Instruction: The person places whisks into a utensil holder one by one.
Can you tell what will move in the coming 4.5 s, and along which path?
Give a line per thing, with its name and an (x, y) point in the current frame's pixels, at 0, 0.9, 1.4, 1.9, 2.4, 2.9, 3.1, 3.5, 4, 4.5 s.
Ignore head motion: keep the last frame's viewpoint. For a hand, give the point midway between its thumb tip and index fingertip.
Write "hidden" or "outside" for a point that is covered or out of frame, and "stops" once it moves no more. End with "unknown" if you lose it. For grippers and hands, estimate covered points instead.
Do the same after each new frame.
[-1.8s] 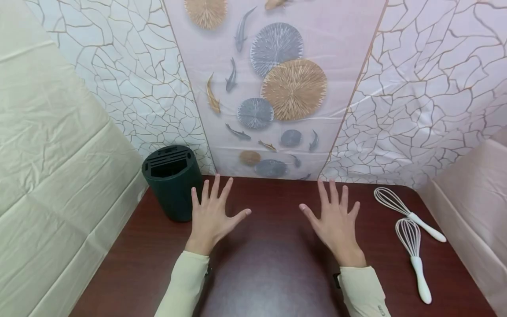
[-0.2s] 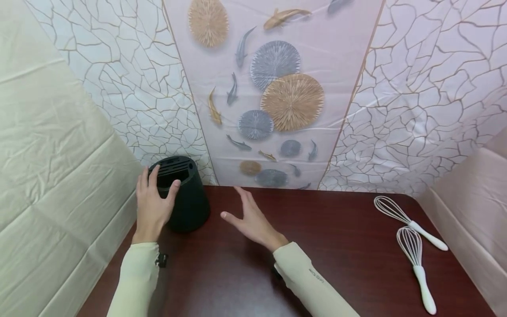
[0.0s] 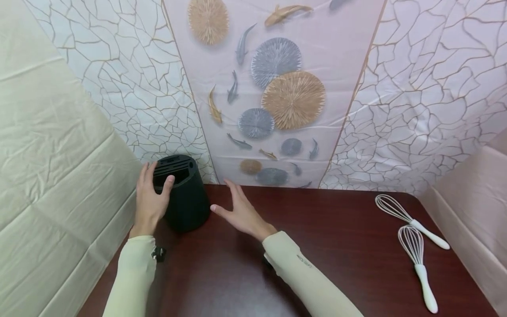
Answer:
dark green utensil holder: (181, 193) (180, 191) (179, 191) (182, 192) (197, 195) (216, 203) (227, 204) (243, 208) (265, 212) (285, 211)
left hand: (172, 169) (171, 174) (169, 173) (172, 174) (186, 179) (207, 185) (219, 185) (236, 188) (259, 189) (280, 187)
right hand: (224, 191) (200, 181) (197, 175) (199, 175) (213, 180) (235, 187) (248, 190) (264, 194) (287, 197) (309, 196)

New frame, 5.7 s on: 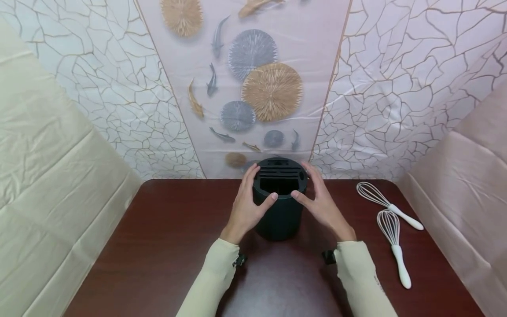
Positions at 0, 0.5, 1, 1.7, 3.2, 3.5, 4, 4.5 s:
white whisk: (395, 246) (395, 246) (395, 246) (395, 246) (392, 242) (388, 228) (372, 205) (350, 191)
right hand: (301, 177) (295, 179) (298, 178) (351, 203) (394, 234) (389, 221) (372, 200) (352, 182)

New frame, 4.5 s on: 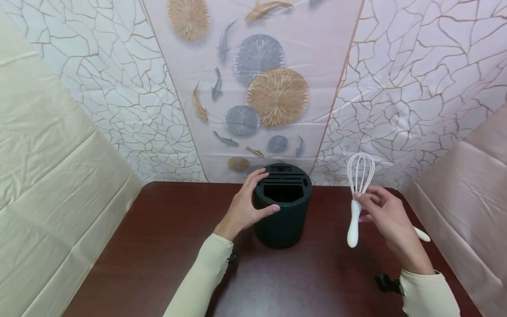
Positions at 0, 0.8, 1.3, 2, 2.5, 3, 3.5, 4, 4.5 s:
white whisk: (356, 200) (336, 182) (313, 159) (288, 158) (278, 174) (272, 187) stops
right hand: (358, 191) (338, 172) (317, 153) (295, 151) (293, 158) (280, 170) (275, 176) stops

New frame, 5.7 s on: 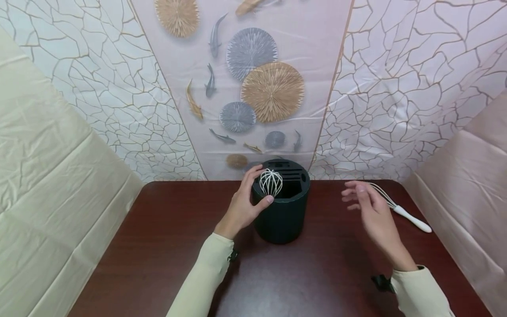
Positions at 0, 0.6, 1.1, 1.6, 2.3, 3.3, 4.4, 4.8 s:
white whisk: (396, 208) (396, 208) (396, 208) (395, 207) (388, 210) (377, 206) (365, 193) (351, 189)
right hand: (354, 185) (383, 197) (398, 197) (398, 202) (386, 204) (383, 194) (370, 181) (359, 175)

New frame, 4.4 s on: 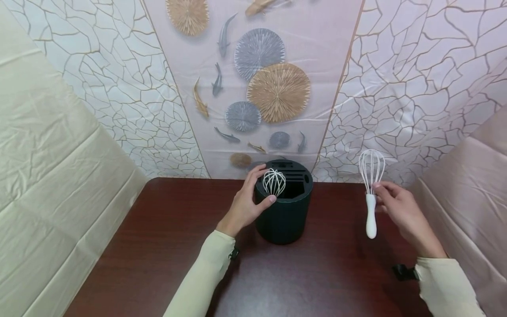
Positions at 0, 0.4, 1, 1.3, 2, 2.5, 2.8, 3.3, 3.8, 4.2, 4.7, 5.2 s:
white whisk: (371, 194) (359, 188) (346, 182) (339, 177) (328, 154) (312, 153) (305, 164) (299, 177) (295, 179) (293, 178) (295, 179) (294, 183)
right hand: (374, 184) (363, 178) (350, 172) (343, 165) (336, 146) (327, 142) (321, 149) (314, 161) (306, 162) (305, 160) (305, 161) (304, 166)

